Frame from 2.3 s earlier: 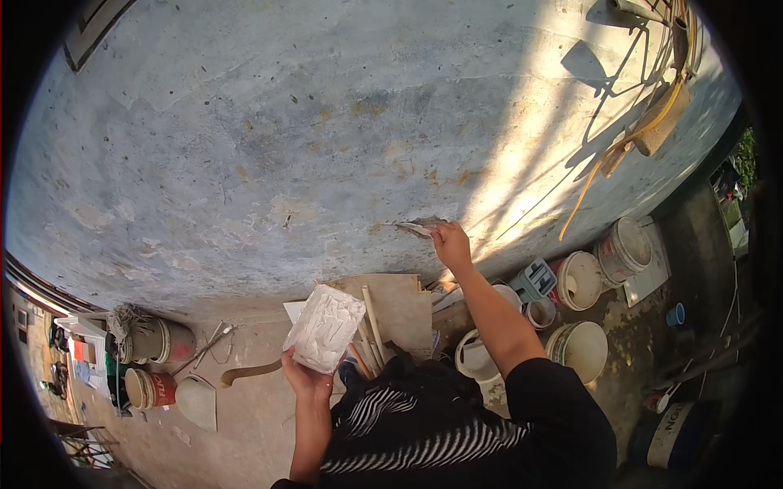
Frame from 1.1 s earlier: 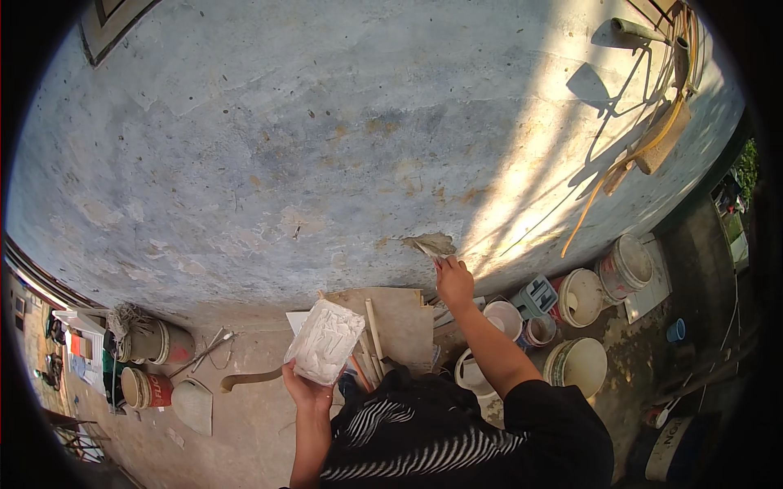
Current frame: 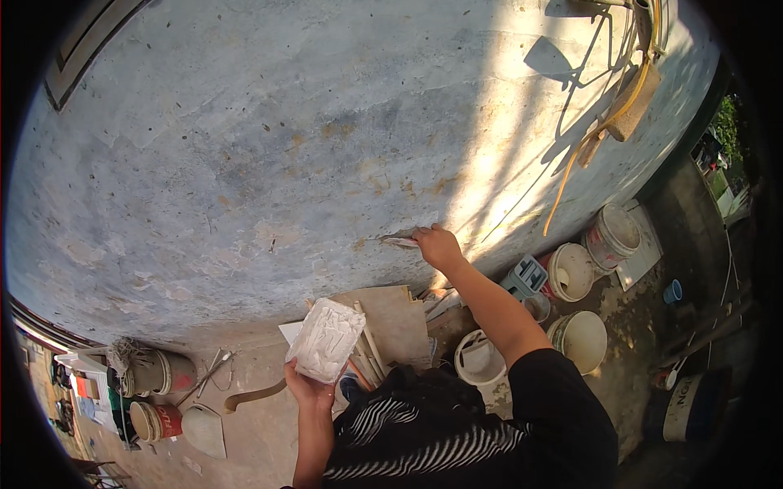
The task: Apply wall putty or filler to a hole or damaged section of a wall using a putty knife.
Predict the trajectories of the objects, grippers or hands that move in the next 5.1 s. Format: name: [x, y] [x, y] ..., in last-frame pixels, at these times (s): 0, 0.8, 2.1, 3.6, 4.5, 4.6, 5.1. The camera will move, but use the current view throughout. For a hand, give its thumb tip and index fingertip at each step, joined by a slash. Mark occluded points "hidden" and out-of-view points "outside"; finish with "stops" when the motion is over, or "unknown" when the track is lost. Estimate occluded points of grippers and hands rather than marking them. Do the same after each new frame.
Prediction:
red-handled putty knife: [404, 242] [400, 249] [404, 243] [408, 252] [430, 240] [432, 240] [436, 246]
right hand: [419, 240]/[420, 238] [410, 251]/[411, 248] [417, 243]/[418, 240] [418, 253]/[417, 249] [439, 247]/[440, 242] [441, 245]/[442, 241] [448, 246]/[447, 245]

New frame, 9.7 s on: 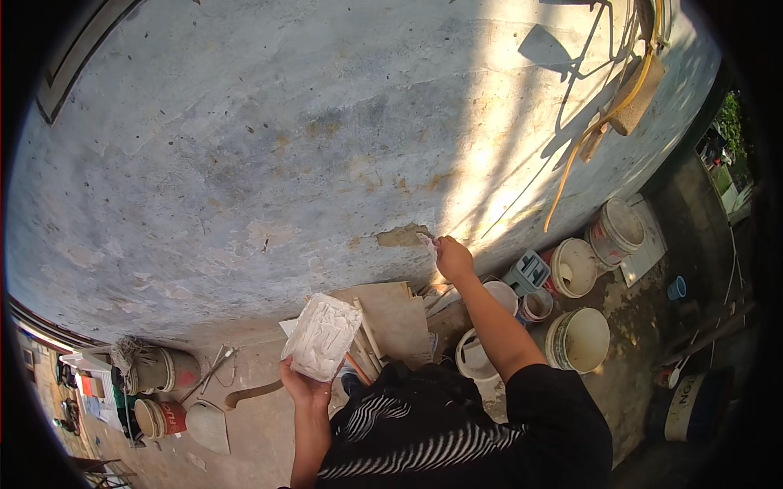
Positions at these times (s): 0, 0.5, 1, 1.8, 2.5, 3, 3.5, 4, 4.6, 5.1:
right hand: [441, 249]/[440, 245] [446, 249]/[447, 247] [441, 249]/[441, 246] [441, 244]/[440, 240] [438, 241]/[438, 237] [429, 239]/[428, 235] [443, 240]/[442, 235] [443, 239]/[440, 237] [442, 246]/[440, 240] [438, 248]/[434, 243]

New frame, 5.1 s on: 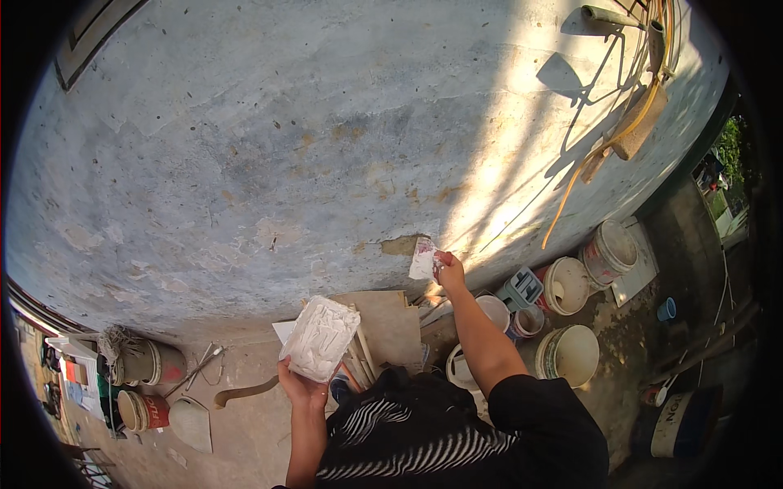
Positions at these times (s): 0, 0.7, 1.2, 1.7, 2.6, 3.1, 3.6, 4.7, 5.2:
right hand: [436, 259]/[432, 254] [422, 266]/[420, 259] [430, 260]/[429, 260] [443, 252]/[438, 252] [450, 259]/[448, 256] [453, 253]/[451, 251] [451, 242]/[448, 240] [452, 263]/[449, 260] [451, 262]/[448, 260]

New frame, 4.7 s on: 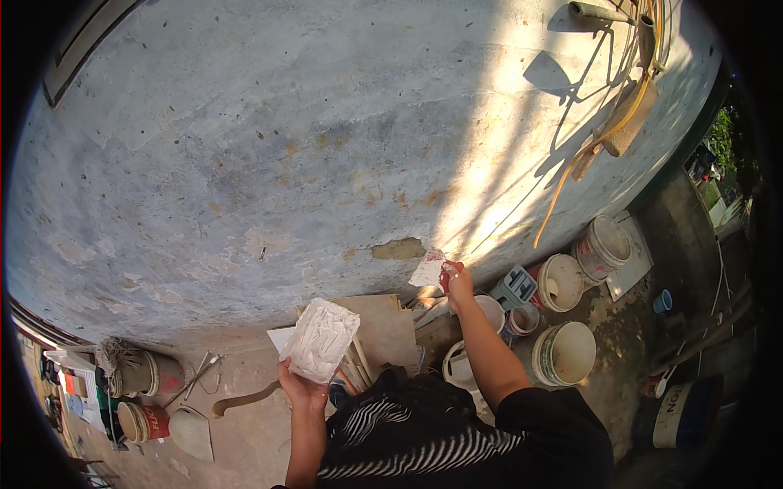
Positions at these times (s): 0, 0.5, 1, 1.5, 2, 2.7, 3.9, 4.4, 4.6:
rectangular plastic tub of white putty: [321, 340] [319, 344] [318, 347] [309, 354] [308, 356] [308, 354] [319, 363] [312, 366] [318, 361]
red-handled putty knife: [432, 270] [431, 270] [417, 271] [413, 262] [418, 276] [413, 263] [412, 273] [425, 273] [410, 267]
left hand: [286, 358]/[304, 337] [285, 362]/[303, 341] [285, 365]/[303, 344] [278, 375]/[293, 352] [277, 376]/[293, 353] [278, 375]/[294, 352] [287, 380]/[303, 359] stops
right hand: [446, 265]/[443, 263] [444, 264]/[442, 262] [432, 273]/[429, 270] [425, 262]/[425, 255] [429, 272]/[426, 269] [428, 268]/[425, 256] [425, 270]/[421, 268] [434, 281]/[433, 276] [423, 276]/[419, 273]

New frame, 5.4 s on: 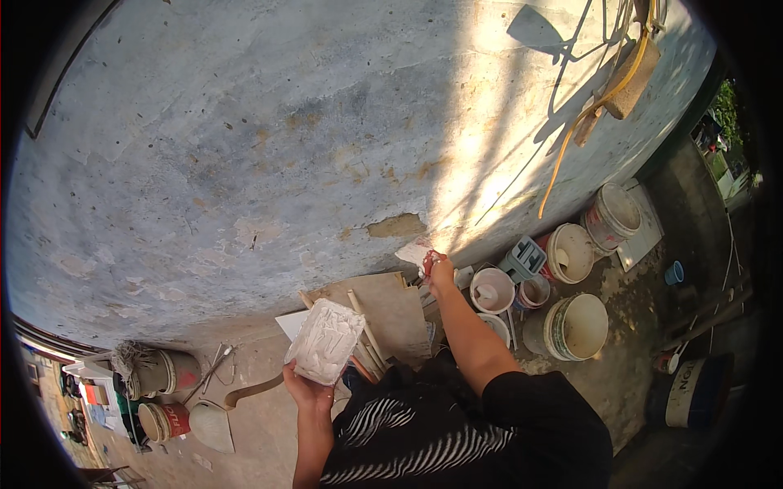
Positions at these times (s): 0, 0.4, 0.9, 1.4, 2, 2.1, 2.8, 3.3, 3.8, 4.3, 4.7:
rectangular plastic tub of white putty: [325, 341] [325, 340] hidden hidden [322, 341] [323, 342] [317, 349] [313, 353] [319, 344] [315, 347] hidden
red-handled putty knife: [417, 254] [416, 249] [407, 259] [410, 251] [413, 243] [407, 244] [397, 250] [398, 251] [417, 242] [411, 241] [413, 250]
right hand: [427, 252]/[423, 250] [429, 251]/[423, 250] [426, 252]/[422, 252] [425, 252]/[421, 249] [423, 249]/[419, 246] [422, 248]/[418, 244] [418, 249]/[412, 242] [425, 248]/[422, 246] [435, 232]/[429, 233] [431, 238]/[424, 233] [428, 247]/[420, 243]

